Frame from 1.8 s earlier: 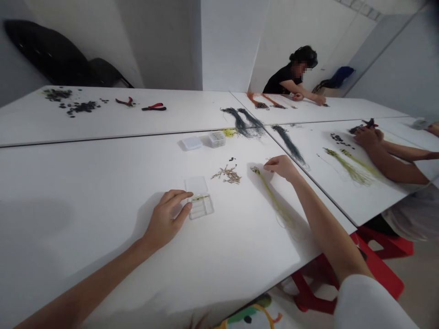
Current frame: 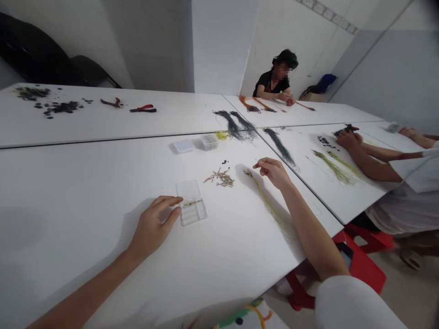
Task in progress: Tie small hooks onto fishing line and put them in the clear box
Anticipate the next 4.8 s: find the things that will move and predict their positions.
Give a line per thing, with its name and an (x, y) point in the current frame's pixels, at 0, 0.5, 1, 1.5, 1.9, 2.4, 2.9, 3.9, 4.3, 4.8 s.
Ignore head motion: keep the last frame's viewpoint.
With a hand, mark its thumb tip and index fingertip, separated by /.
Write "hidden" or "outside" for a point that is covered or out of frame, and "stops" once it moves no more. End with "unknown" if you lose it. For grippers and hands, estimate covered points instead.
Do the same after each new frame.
thin yellow-green fishing line: (257, 168) (280, 151) (246, 185) (230, 188) (218, 193) (215, 198) (215, 200) stops
left hand: (179, 209)/(182, 202) (187, 208)/(190, 200) (242, 223)/(242, 233) (210, 210)/(218, 204) (213, 195)/(217, 196) (210, 196)/(212, 201) (209, 198)/(212, 204) (204, 200)/(208, 205) (213, 207)/(218, 205) (211, 204)/(214, 208)
right hand: (260, 163)/(258, 166) (282, 149)/(279, 153) (256, 157)/(255, 161) (237, 181)/(237, 185) (223, 198)/(225, 202) (221, 207)/(222, 207) (220, 206)/(224, 206) (219, 207)/(220, 207) (219, 209)/(221, 211) (218, 209)/(218, 210)

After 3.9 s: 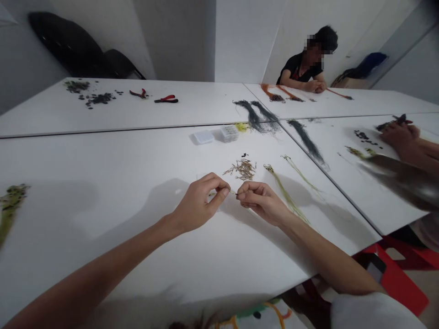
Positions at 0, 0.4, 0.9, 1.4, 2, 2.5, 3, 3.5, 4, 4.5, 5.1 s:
thin yellow-green fishing line: (235, 192) (238, 194) (236, 194) (240, 200) (238, 203) (240, 202) (239, 204) (238, 199) (238, 202) (266, 189) (322, 154)
left hand: (226, 191)/(229, 196) (234, 198)/(240, 197) (232, 195)/(235, 200) (237, 200)/(238, 207) (237, 203)/(239, 208) (240, 205)/(241, 208) (238, 201)/(238, 208) (236, 196)/(235, 202) (239, 200)/(238, 204) (259, 211)/(259, 214) (238, 189)/(238, 193)
right hand: (241, 199)/(242, 199) (241, 202)/(242, 203) (240, 201)/(239, 202) (244, 208)/(246, 206) (243, 210)/(246, 209) (244, 205)/(246, 205) (243, 207)/(244, 208) (242, 202)/(242, 203) (243, 204)/(242, 204) (280, 167)/(278, 170) (346, 143)/(346, 145)

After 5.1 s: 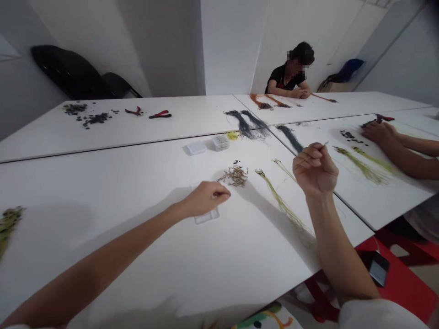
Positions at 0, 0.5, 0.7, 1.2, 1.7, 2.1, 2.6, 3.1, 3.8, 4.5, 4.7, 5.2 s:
thin yellow-green fishing line: (302, 157) (302, 154) (298, 155) (284, 159) (275, 163) (271, 164) (268, 166) (260, 171) (247, 181) (244, 183) (242, 184) (239, 188)
small metal hook: hidden hidden hidden hidden hidden hidden hidden (232, 168) (243, 183) (241, 183) (240, 184) (237, 187)
left hand: (229, 196)/(231, 200) (228, 168)/(228, 172) (229, 169)/(228, 172) (230, 168)/(227, 164) (233, 170)/(230, 165) (232, 173)/(230, 168) (229, 174)/(227, 168) (233, 168)/(233, 172) (246, 188)/(245, 194) (243, 185)/(240, 181) (242, 187)/(240, 180) (237, 187)/(239, 193)
right hand: (321, 146)/(321, 148) (309, 152)/(309, 151) (304, 154)/(303, 153) (289, 158)/(287, 160) (278, 162)/(279, 165) (273, 164)/(274, 166) (271, 165)/(271, 168) (264, 170)/(263, 173) (249, 181)/(250, 183) (246, 184)/(247, 187) (244, 185)/(244, 188) (240, 189)/(241, 191)

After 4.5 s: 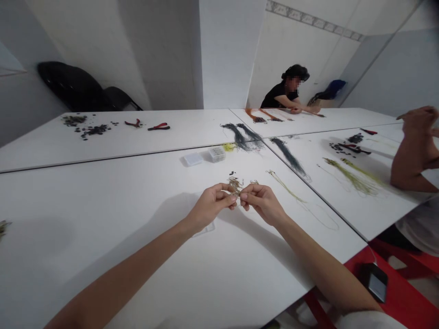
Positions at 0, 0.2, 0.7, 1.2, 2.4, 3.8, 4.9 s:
left hand: (238, 197)/(236, 193) (238, 199)/(237, 192) (233, 199)/(236, 205) (230, 199)/(232, 206) (230, 195)/(231, 201) (230, 193)/(231, 198) (229, 196)/(234, 194)
right hand: (242, 196)/(243, 199) (240, 197)/(240, 200) (236, 200)/(237, 203) (236, 202)/(237, 201) (237, 204)/(239, 207) (239, 207)/(242, 209) (239, 209)/(241, 210)

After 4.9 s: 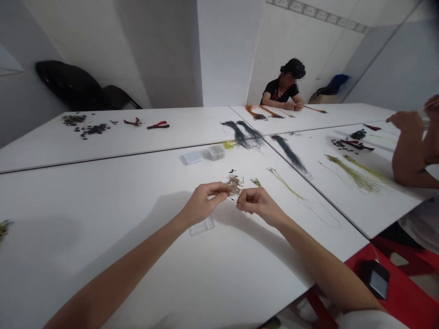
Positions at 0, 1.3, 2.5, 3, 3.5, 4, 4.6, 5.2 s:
small metal hook: (231, 196) (229, 201) (232, 209) (232, 202) (232, 198) (234, 202) hidden hidden
left hand: (229, 195)/(234, 193) (223, 195)/(230, 199) (231, 207)/(233, 213) (231, 196)/(233, 202) (231, 197)/(234, 201) (233, 201)/(235, 205) (229, 198)/(231, 205) (233, 201)/(234, 208)
right hand: (239, 207)/(241, 209) (237, 207)/(238, 210) (236, 213)/(237, 216) (239, 207)/(236, 206) (238, 206)/(235, 200) (238, 203)/(239, 205) (239, 202)/(240, 205) (241, 200)/(243, 203)

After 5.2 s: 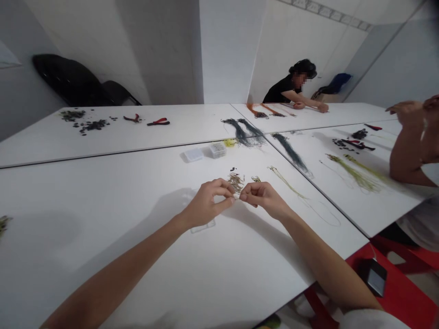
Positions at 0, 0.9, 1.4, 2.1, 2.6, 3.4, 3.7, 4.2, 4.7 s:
left hand: (235, 199)/(236, 206) (234, 200)/(234, 205) (233, 197)/(235, 204) (235, 194)/(236, 202) (236, 196)/(235, 205) (239, 207)/(238, 216) (236, 199)/(237, 207) (234, 194)/(235, 194) (233, 200)/(236, 205)

